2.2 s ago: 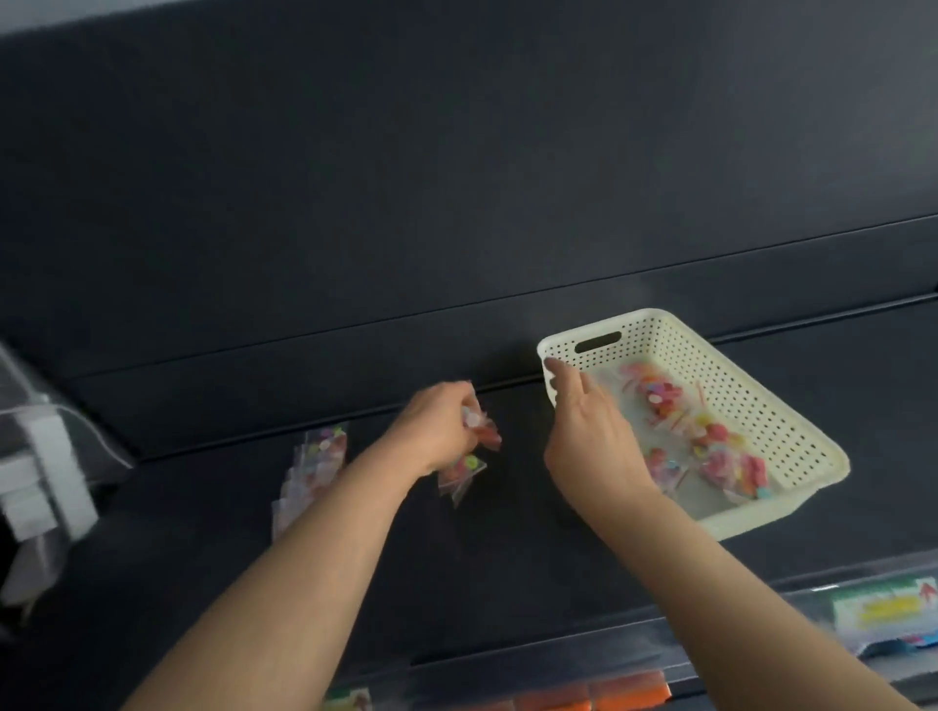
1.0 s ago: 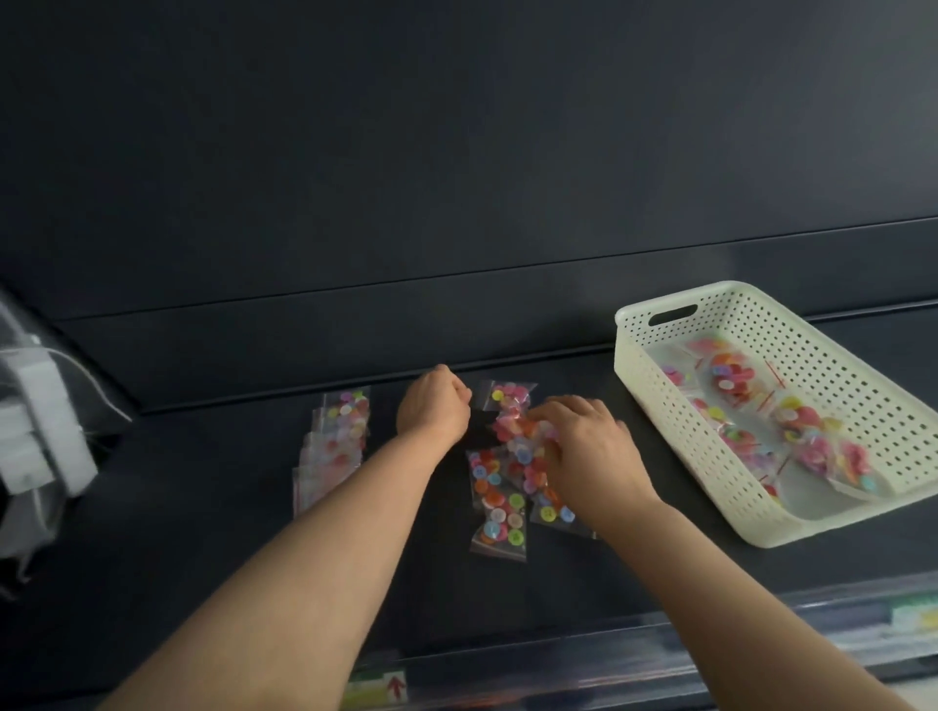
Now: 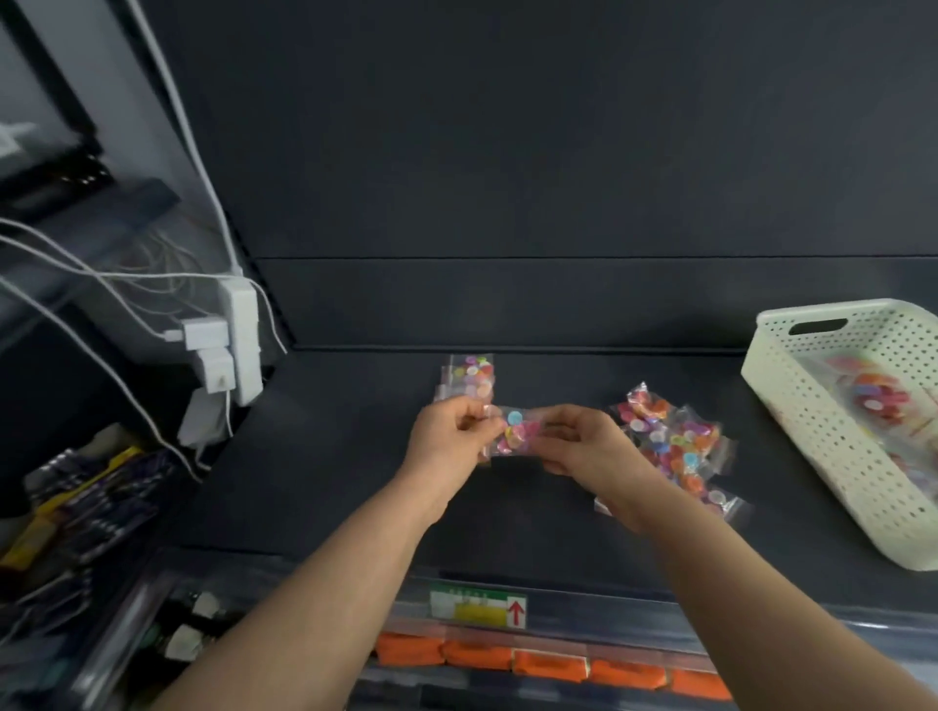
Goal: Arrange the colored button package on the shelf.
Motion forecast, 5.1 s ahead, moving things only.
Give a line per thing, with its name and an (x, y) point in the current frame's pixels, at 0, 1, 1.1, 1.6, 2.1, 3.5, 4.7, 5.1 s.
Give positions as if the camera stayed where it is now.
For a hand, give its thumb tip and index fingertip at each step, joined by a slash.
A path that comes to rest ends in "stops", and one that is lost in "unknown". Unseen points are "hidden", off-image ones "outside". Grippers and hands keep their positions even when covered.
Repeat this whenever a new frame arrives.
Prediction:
small bag of pink and mixed buttons: (513, 431) (449, 459) (462, 463) (462, 463) (462, 463) hidden hidden hidden
small bag of green and orange buttons: (624, 496) (624, 496) (624, 496) (629, 493) (595, 467) hidden hidden hidden
small bag of orange and blue buttons: (608, 444) (608, 444) (608, 444) (608, 444) (608, 444) hidden (550, 484) (454, 503)
left hand: (501, 419)/(502, 415) (459, 442)/(431, 421) (487, 437)/(470, 426) (630, 504)/(593, 446) (571, 447)/(576, 417) (535, 447)/(527, 438) (522, 457)/(525, 463) (438, 476)/(425, 485)
right hand: (524, 440)/(520, 430) (507, 445)/(505, 438) (543, 441)/(534, 433) (674, 471)/(647, 452) (608, 464)/(610, 465) (589, 446)/(578, 434) (569, 464)/(566, 467) (475, 487)/(485, 460)

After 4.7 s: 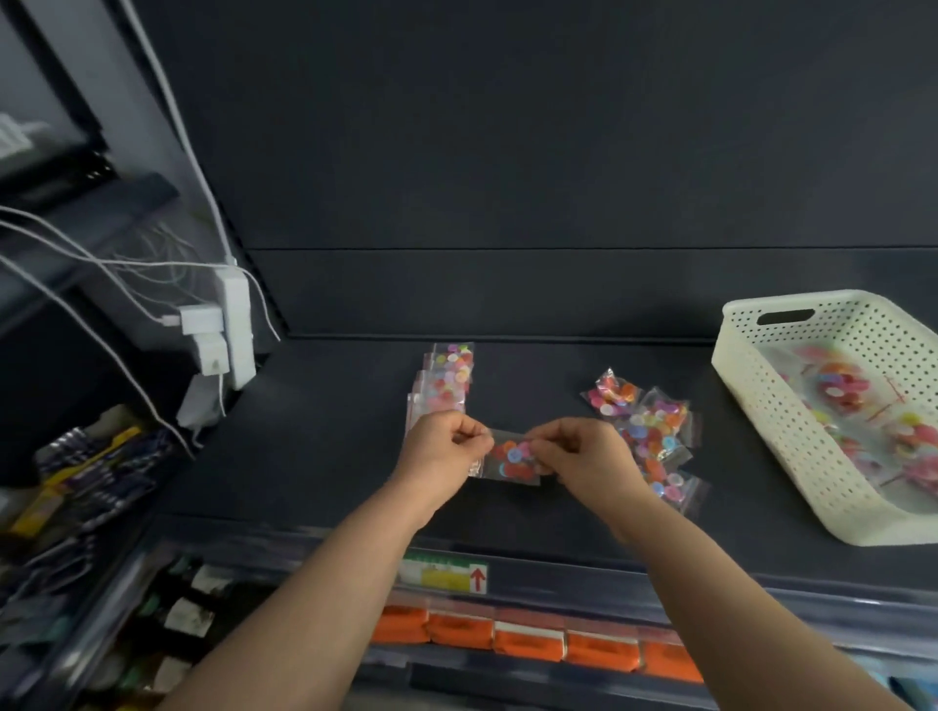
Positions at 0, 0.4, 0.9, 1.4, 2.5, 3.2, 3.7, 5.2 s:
small bag of orange and blue buttons: (510, 459) (422, 476) (437, 482) (437, 482) hidden hidden hidden hidden
small bag of multicolored buttons: (677, 490) (677, 490) (677, 490) (620, 485) (500, 464) (430, 483) (434, 485) hidden
small bag of orange and pink buttons: (611, 393) (611, 393) (611, 393) (611, 393) (611, 393) (611, 393) (611, 393) (598, 429)
left hand: (489, 436)/(491, 441) (411, 454)/(398, 462) (455, 437)/(446, 433) (630, 472)/(594, 468) (481, 452)/(482, 468) (419, 484)/(392, 467) (433, 452)/(422, 445) (588, 398)/(588, 369)
right hand: (532, 443)/(526, 444) (443, 463)/(455, 439) (529, 454)/(522, 447) (658, 479)/(646, 466) (519, 451)/(515, 458) (439, 491)/(460, 461) (483, 461)/(482, 446) (617, 417)/(609, 421)

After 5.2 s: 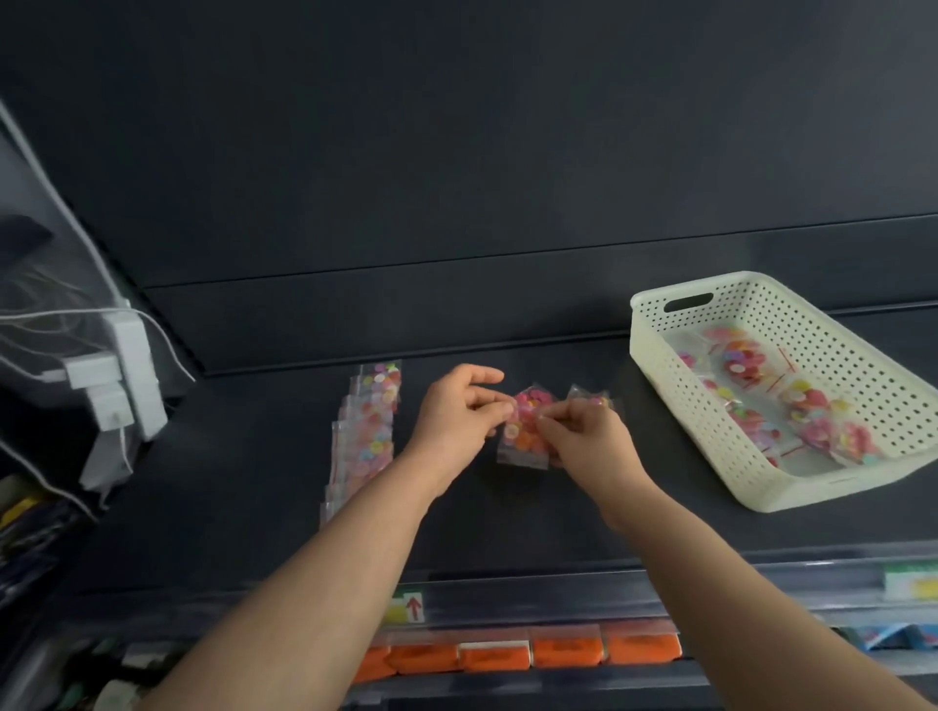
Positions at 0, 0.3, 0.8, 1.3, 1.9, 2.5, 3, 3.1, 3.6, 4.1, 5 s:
small bag of orange and pink buttons: (525, 432) (512, 435) (469, 454) (380, 501) (355, 529) hidden hidden hidden hidden hidden hidden
small bag of bright pink buttons: hidden hidden (531, 405) (531, 405) (531, 405) (531, 405) (537, 411) (534, 414) (525, 425) (518, 414) (490, 362)
small bag of yellow and mixed buttons: hidden hidden (588, 411) (588, 411) (588, 411) (588, 411) (607, 398) (610, 398) (627, 397) stops
left hand: (508, 404)/(504, 375) (492, 398)/(484, 373) (452, 438)/(448, 414) (366, 494)/(363, 480) (349, 528)/(327, 479) (496, 445)/(491, 429) (531, 397)/(514, 385) (534, 401)/(529, 391) (524, 416)/(498, 409) (507, 408)/(494, 392) (479, 357)/(439, 348)
right hand: (538, 419)/(530, 425) (519, 415)/(511, 428) (477, 433)/(471, 443) (376, 509)/(388, 493) (362, 535)/(375, 510) (541, 447)/(534, 446) (602, 416)/(593, 397) (592, 397)/(581, 379) (517, 429)/(542, 408) (541, 398)/(540, 401) (537, 376)/(526, 369)

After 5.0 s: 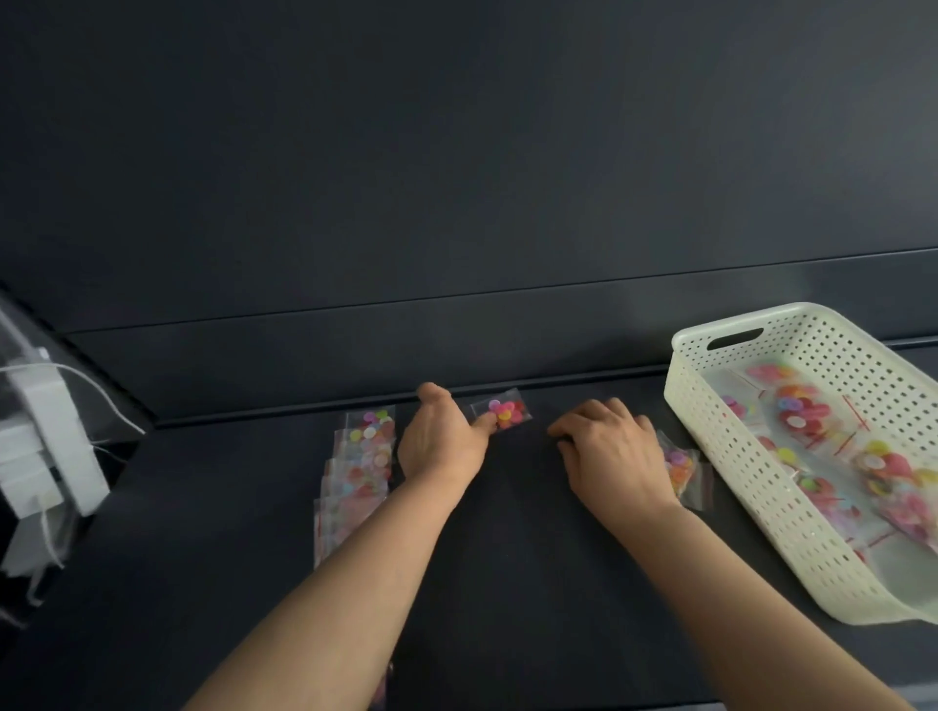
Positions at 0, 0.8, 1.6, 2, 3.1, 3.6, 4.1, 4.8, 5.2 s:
cream perforated plastic basket: (818, 452) outside (898, 440) stops
small bag of yellow and mixed buttons: (680, 469) (672, 471) (586, 452) (535, 470) (518, 425) (503, 426) (503, 426) (503, 426) hidden
small bag of red and pink buttons: hidden hidden hidden (698, 484) (698, 484) (685, 475) (657, 420) (517, 476) (504, 440)
left hand: (490, 406)/(441, 394) (652, 451)/(626, 433) (565, 437)/(567, 437) (513, 464)/(512, 468) (524, 425)/(520, 413) (671, 449)/(673, 429) (637, 411)/(622, 411) (498, 466)/(485, 462) (485, 436)/(465, 430)
right hand: (563, 435)/(548, 424) (768, 477)/(786, 397) (602, 444)/(602, 435) (549, 460)/(561, 419) (587, 434)/(572, 417) (695, 454)/(705, 431) (640, 440)/(640, 435) (525, 479)/(544, 441) (525, 439)/(547, 408)

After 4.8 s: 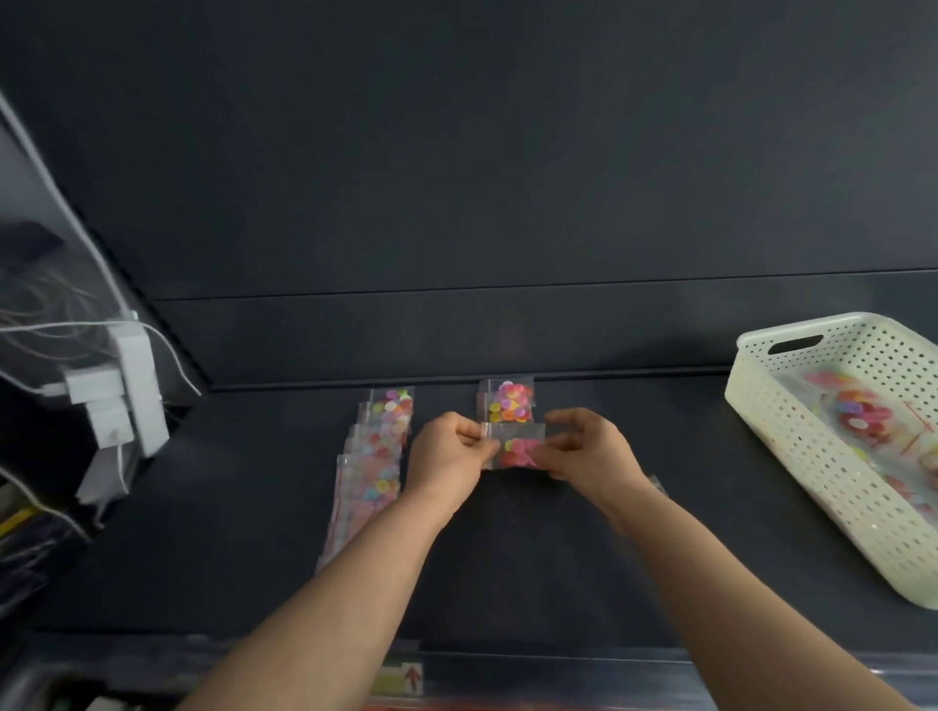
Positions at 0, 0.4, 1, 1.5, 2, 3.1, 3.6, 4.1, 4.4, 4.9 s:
small bag of red and pink buttons: (514, 447) (507, 420) (504, 422) (504, 422) hidden hidden hidden hidden hidden hidden
small bag of blue, purple and red buttons: (658, 516) (658, 516) (658, 516) (644, 500) (599, 438) (505, 442) stops
bunch of colored button bags: (869, 428) (869, 428) (869, 428) (869, 428) (869, 428) (869, 428) (869, 428) (869, 428) (887, 482) (907, 486)
left hand: (499, 439)/(488, 434) (490, 416)/(473, 409) (591, 461)/(582, 452) (646, 469)/(642, 466) (574, 436)/(580, 438) (488, 426)/(460, 400) (659, 402)/(654, 389) (879, 437)/(873, 410) (910, 545)/(873, 399) (896, 493)/outside
right hand: (521, 450)/(542, 421) (526, 420)/(548, 394) (670, 459)/(645, 434) (659, 486)/(649, 449) (602, 432)/(606, 428) (529, 425)/(542, 412) (724, 394)/(711, 390) outside outside outside

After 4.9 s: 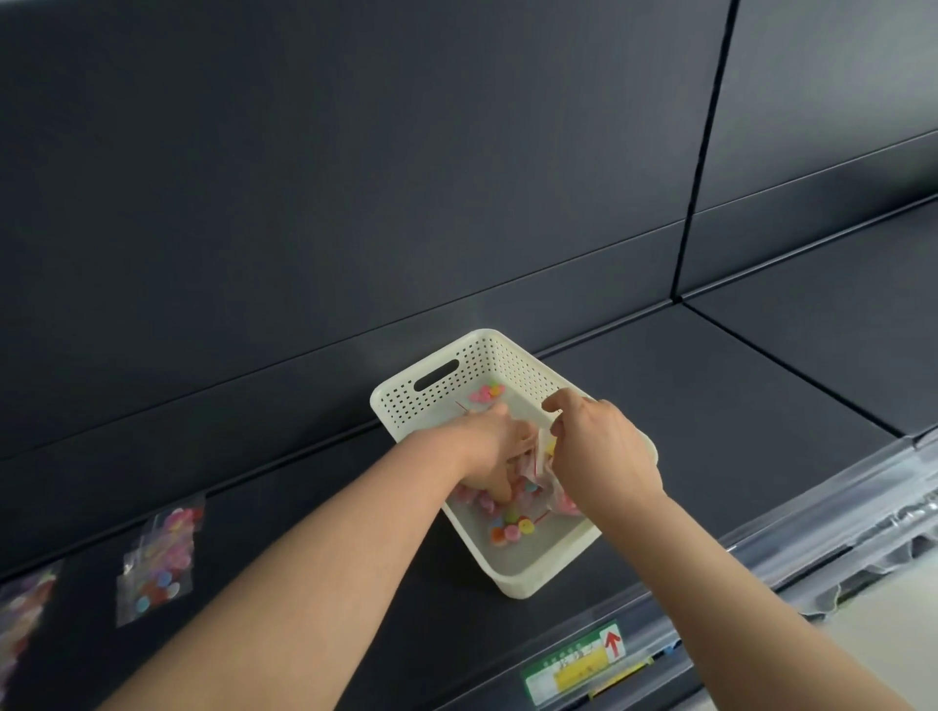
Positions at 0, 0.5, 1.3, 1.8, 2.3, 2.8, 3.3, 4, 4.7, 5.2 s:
bunch of colored button bags: (516, 481) (444, 405) (314, 549) (358, 554) (384, 550) (405, 529) stops
small bag of pink and yellow buttons: hidden hidden hidden (257, 513) (282, 518) (279, 559) (141, 643) (124, 614) stops
small bag of mostly orange buttons: hidden hidden hidden (314, 494) (314, 494) (314, 494) (314, 494) (314, 494) (333, 490) (245, 559)
left hand: (494, 498)/(523, 457) (432, 399)/(452, 385) (303, 523)/(295, 475) (275, 540)/(271, 520) (277, 533)/(251, 515) (258, 561)/(247, 538) (123, 620)/(123, 615) (122, 581)/(100, 569) (335, 493)/(320, 482) (247, 537)/(237, 520)
right hand: (578, 426)/(547, 389) (523, 406)/(495, 375) (381, 486)/(358, 444) (382, 525)/(358, 495) (321, 540)/(330, 525) (309, 526)/(300, 487) (164, 619)/(175, 609) (186, 567)/(191, 562) (341, 521)/(357, 517) (266, 539)/(270, 542)

